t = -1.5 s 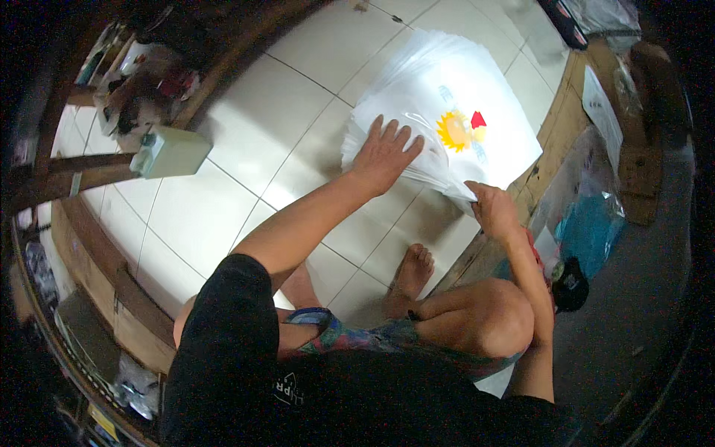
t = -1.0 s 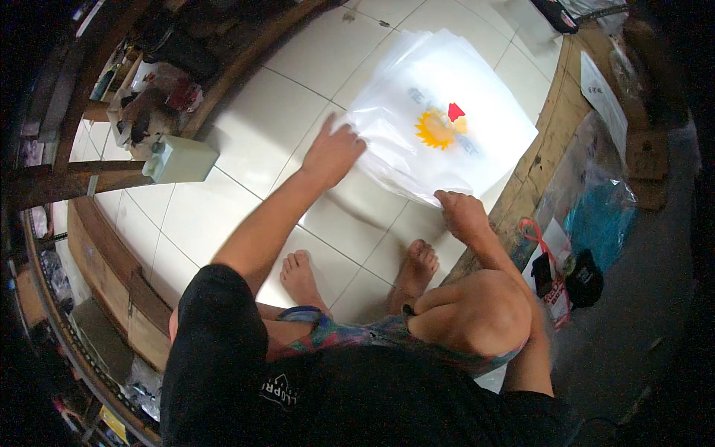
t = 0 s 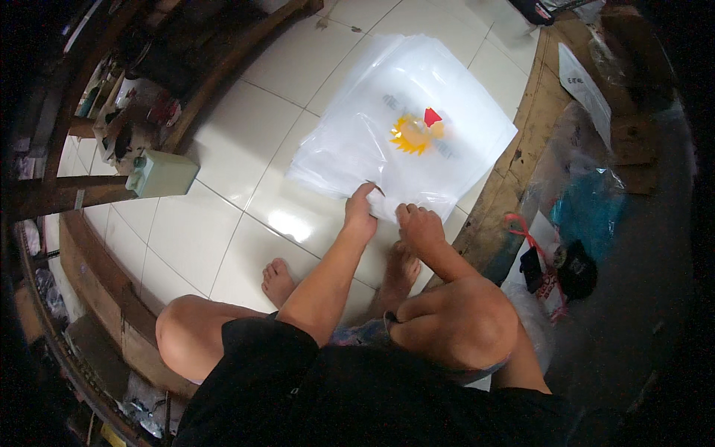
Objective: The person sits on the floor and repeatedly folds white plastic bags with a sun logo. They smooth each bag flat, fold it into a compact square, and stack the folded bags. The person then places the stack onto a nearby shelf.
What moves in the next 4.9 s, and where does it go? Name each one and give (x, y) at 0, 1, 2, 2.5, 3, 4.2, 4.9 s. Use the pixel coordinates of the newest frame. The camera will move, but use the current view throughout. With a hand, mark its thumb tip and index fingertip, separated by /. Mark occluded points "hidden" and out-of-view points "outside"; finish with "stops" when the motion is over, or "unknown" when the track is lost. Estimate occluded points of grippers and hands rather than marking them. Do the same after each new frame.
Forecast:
stack of white plastic bags with yellow and red logo: (411, 130) (359, 172) (353, 176) (353, 179) (351, 173) stops
left hand: (373, 182)/(376, 182) (303, 235)/(306, 235) (298, 240)/(300, 242) (296, 245)/(299, 248) (400, 147)/(382, 121) (359, 165)/(327, 145) (313, 183)/(283, 166)
right hand: (400, 230)/(405, 214) (424, 121)/(422, 93) (413, 117)/(411, 86) (385, 155)/(379, 120) (381, 150)/(374, 120) (365, 127)/(352, 93) (365, 123)/(352, 92)

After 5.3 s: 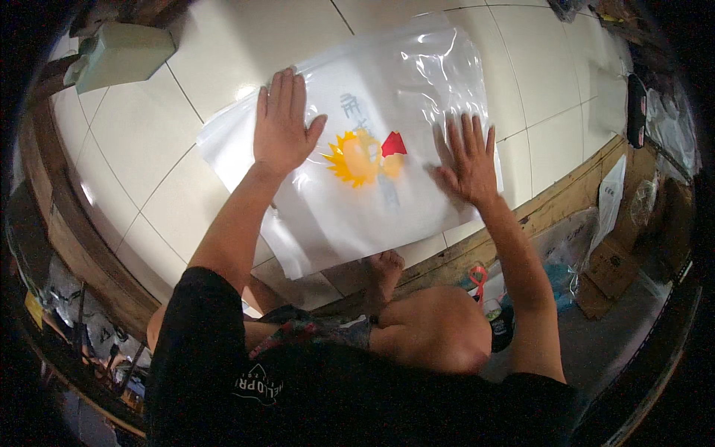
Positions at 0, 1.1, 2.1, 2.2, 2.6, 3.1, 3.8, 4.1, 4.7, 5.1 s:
stack of white plastic bags with yellow and red logo: (364, 155) (364, 155) (362, 151) (361, 151) (361, 163) (333, 174) (309, 169) (271, 200) (324, 117) (327, 159)
left hand: (322, 115)/(298, 76) (335, 202)/(307, 168) (261, 175)/(251, 174) (255, 177)/(252, 173) (261, 182)/(274, 184) (256, 177)/(264, 184) (250, 172)/(271, 165) (242, 182)/(260, 168) (330, 226)/(291, 156) (318, 235)/(292, 156)
right hand: (436, 162)/(449, 118) (433, 175)/(449, 139) (474, 117)/(492, 94) (471, 129)/(480, 106) (464, 143)/(476, 119) (412, 138)/(443, 104) (381, 142)/(392, 102) (288, 168)/(321, 109) (439, 127)/(424, 73) (531, 153)/(478, 57)

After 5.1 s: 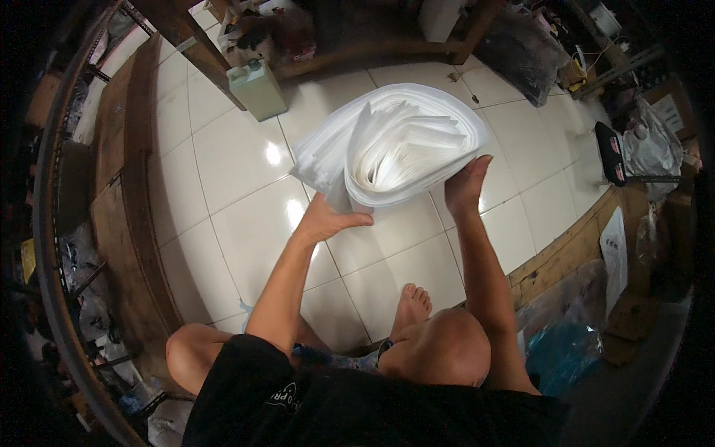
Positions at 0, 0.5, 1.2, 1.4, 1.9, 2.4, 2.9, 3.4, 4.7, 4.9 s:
stack of white plastic bags with yellow and red logo: (393, 148) (397, 152) (422, 162) (429, 167) (419, 172) (427, 170) (427, 171) (429, 177) (423, 185) (430, 181)
left hand: (374, 222)/(362, 179) (379, 223)/(374, 178) (404, 208)/(388, 154) (395, 207)/(387, 167) (383, 202)/(378, 170) (374, 180)/(371, 149) (374, 170)/(374, 148) (377, 163)/(376, 146) (391, 161)/(391, 144) (395, 171)/(394, 141)
right hand: (488, 153)/(459, 123) (337, 191)/(341, 95) (393, 161)/(394, 79) (379, 189)/(379, 105) (386, 237)/(382, 137) (467, 139)/(491, 83) (500, 140)/(510, 134) (478, 142)/(499, 130) (423, 135)/(465, 73) (447, 93)/(489, 54)

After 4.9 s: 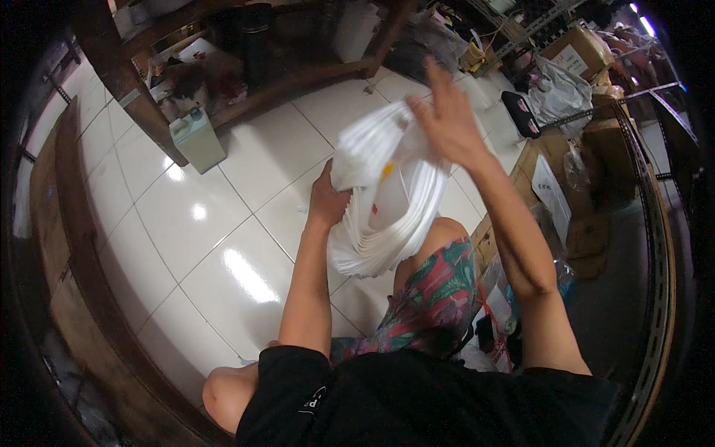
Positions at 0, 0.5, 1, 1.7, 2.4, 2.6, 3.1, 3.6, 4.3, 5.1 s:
stack of white plastic bags with yellow and red logo: (385, 188) (383, 198) (386, 191) (389, 199) (409, 192) (420, 199) (420, 183) (389, 217) (356, 219) (342, 223)
left hand: (353, 187)/(344, 161) (349, 189)/(342, 168) (353, 187)/(343, 160) (366, 182)/(356, 162) (380, 168)/(361, 155) (390, 176)/(367, 162) (361, 170)/(356, 167) (321, 213)/(324, 215) (275, 240)/(279, 246) (279, 243)/(280, 247)
right hand: (398, 110)/(422, 69) (377, 91)/(392, 62) (406, 115)/(423, 76) (360, 220)/(368, 142) (421, 217)/(463, 172) (434, 225)/(458, 171) (468, 191)/(460, 170) (443, 144)/(428, 138) (414, 167)/(422, 149) (420, 208)/(420, 189)

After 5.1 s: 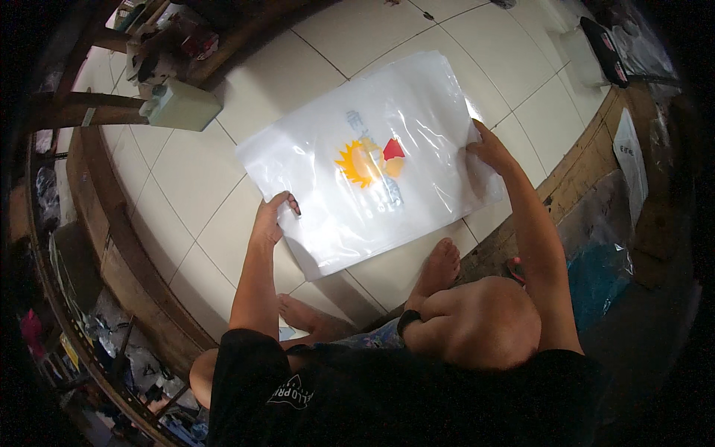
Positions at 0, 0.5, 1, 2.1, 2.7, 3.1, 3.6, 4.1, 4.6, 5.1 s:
left hand: (287, 192)/(289, 196) (262, 162)/(243, 156) (373, 91)/(351, 72) (278, 195)/(260, 203) (292, 197)/(272, 204) (290, 200)/(269, 201) (284, 205)/(259, 206) (441, 192)/(420, 160) (365, 215)/(334, 193) (368, 217)/(338, 192)
right hand: (467, 149)/(470, 123) (495, 186)/(498, 181) (422, 224)/(416, 227) (480, 125)/(490, 120) (456, 118)/(469, 115) (450, 152)/(457, 121) (442, 187)/(444, 150) (441, 185)/(441, 149) (441, 177)/(442, 140) (407, 113)/(403, 73)

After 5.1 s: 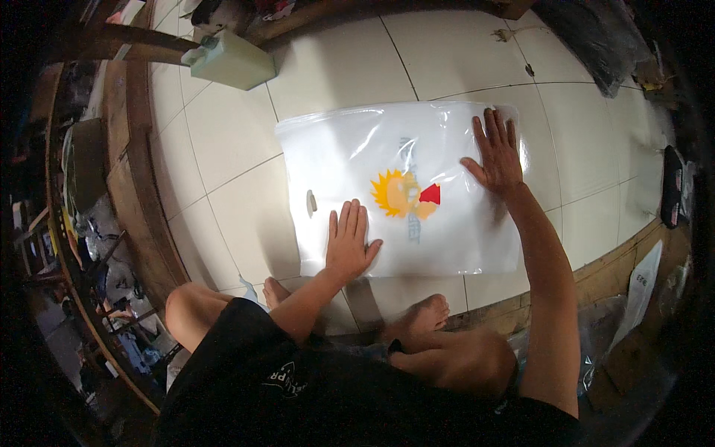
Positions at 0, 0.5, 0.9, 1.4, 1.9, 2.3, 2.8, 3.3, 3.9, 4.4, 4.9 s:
stack of white plastic bags with yellow and red logo: (403, 191) (403, 191) (403, 191) (403, 191) (403, 191) (403, 187) (405, 188) (402, 209) (399, 204) (395, 204) (391, 189)
left hand: (380, 241)/(361, 206) (444, 168)/(424, 125) (371, 159)/(346, 126) (439, 204)/(425, 163) (373, 221)/(358, 200) (410, 256)/(415, 262) (408, 241)/(412, 250) (407, 242)/(413, 246) (417, 236)/(413, 239) (398, 233)/(399, 229) (395, 222)/(392, 216)
right hand: (462, 157)/(477, 116) (461, 161)/(473, 118) (463, 161)/(475, 120) (464, 159)/(476, 119) (467, 146)/(473, 108) (431, 126)/(416, 94) (430, 126)/(418, 106) (438, 203)/(424, 179) (436, 175)/(420, 140) (441, 181)/(437, 148) (439, 179)/(445, 147)

